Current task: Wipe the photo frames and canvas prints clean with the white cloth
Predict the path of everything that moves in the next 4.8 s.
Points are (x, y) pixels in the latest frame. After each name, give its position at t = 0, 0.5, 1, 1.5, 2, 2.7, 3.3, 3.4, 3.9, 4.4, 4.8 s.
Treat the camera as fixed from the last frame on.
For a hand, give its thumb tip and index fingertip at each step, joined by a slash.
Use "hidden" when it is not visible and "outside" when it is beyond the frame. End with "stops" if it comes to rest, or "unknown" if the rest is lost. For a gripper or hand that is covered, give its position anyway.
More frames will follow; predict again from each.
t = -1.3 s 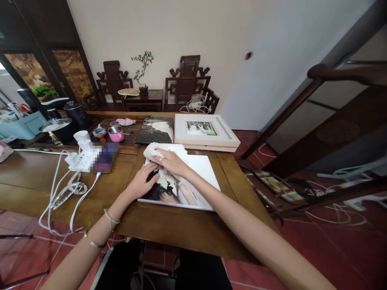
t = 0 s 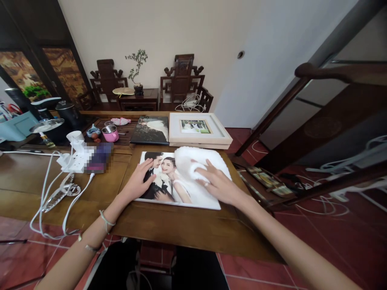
white fluffy cloth: (201, 165) (200, 174) (200, 170) (195, 167) (200, 182) (187, 157) (179, 168) (177, 156) (186, 202) (185, 163) (176, 194)
left hand: (156, 175)/(156, 163) (156, 174)/(158, 163) (156, 173)/(157, 162) (156, 174)/(157, 163) (155, 173)/(156, 162) (149, 172)/(155, 162) (150, 172)/(156, 162) (150, 172)/(155, 161) (149, 172)/(155, 162) (149, 168)/(153, 159) (150, 168)/(153, 160)
right hand: (198, 180)/(192, 180) (198, 191)/(193, 193) (197, 186)/(191, 187) (191, 182)/(185, 183) (197, 204)/(188, 204) (179, 169)/(171, 167) (174, 182)/(166, 181) (172, 168)/(165, 169) (184, 228)/(172, 228) (174, 175)/(167, 174) (182, 217)/(173, 219)

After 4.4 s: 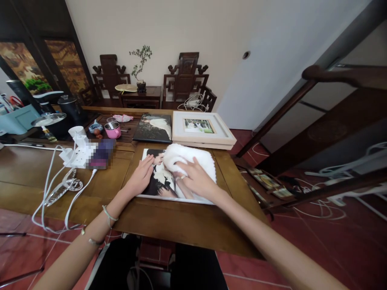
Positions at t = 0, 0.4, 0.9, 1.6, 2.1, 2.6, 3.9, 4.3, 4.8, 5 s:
white fluffy cloth: (190, 162) (180, 192) (168, 151) (207, 176) (200, 156) (204, 197) (199, 159) (207, 180) (199, 155) (198, 155)
left hand: (153, 166)/(156, 157) (153, 166)/(156, 158) (157, 171)/(159, 162) (156, 170)/(159, 159) (160, 172)/(159, 160) (157, 170)/(159, 161) stops
right hand: (178, 173)/(171, 172) (186, 216)/(176, 217) (162, 148)/(158, 146) (204, 191)/(199, 188) (195, 161)/(190, 160) (207, 217)/(201, 222) (193, 166)/(187, 167) (209, 203)/(196, 203) (193, 164)/(186, 162) (194, 158)/(186, 155)

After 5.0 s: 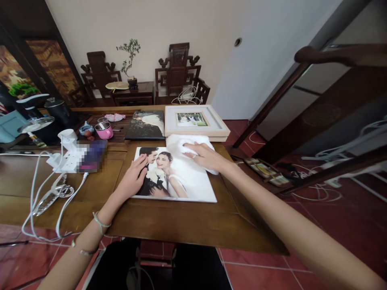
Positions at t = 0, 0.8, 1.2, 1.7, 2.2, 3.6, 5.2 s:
white fluffy cloth: (190, 151) (190, 154) (196, 188) (181, 155) (185, 200) (175, 152) (184, 153)
right hand: (186, 154)/(179, 152) (186, 162)/(182, 163) (201, 214)/(191, 216) (176, 167)/(168, 167) (191, 229)/(173, 227) (171, 165)/(161, 164) (176, 147)/(173, 145)

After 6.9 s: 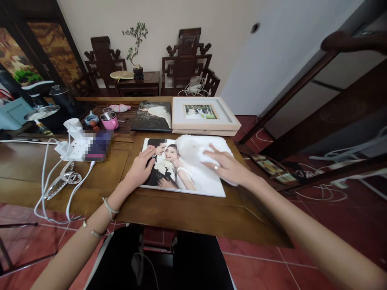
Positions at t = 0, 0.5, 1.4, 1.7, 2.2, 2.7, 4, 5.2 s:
white fluffy cloth: (204, 153) (209, 198) (204, 185) (197, 155) (190, 192) (181, 144) (208, 173) (208, 145)
right hand: (201, 163)/(199, 166) (215, 230)/(209, 238) (212, 214)/(199, 220) (194, 169)/(184, 169) (195, 223)/(176, 220) (171, 157)/(163, 152) (207, 194)/(197, 192) (204, 140)/(198, 137)

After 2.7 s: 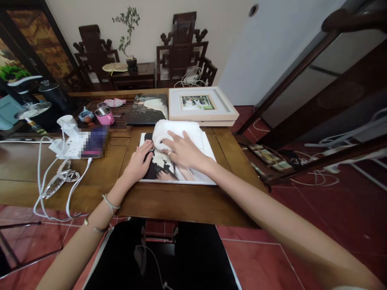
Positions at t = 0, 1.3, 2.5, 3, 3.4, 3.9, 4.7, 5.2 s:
white fluffy cloth: (178, 137) (206, 165) (206, 137) (210, 168) (203, 136) (213, 177) (213, 177) (201, 140)
right hand: (168, 150)/(160, 145) (205, 184)/(196, 183) (201, 132)/(196, 128) (214, 192)/(212, 197) (197, 141)/(194, 143) (217, 205)/(215, 207) (214, 203)/(210, 210) (191, 151)/(185, 151)

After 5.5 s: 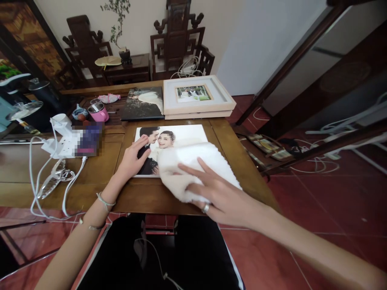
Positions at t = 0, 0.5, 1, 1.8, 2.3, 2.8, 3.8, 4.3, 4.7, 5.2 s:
white fluffy cloth: (196, 170) (184, 129) (182, 161) (180, 168) (172, 135) (193, 152) (174, 135) (170, 126) (206, 148) (198, 130)
right hand: (199, 197)/(184, 198) (174, 141)/(166, 139) (180, 184)/(168, 184) (180, 190)/(170, 193) (162, 146)/(157, 148) (187, 165)/(180, 169) (163, 134)/(158, 138) (163, 123)/(161, 127) (203, 159)/(199, 160) (193, 132)/(190, 133)

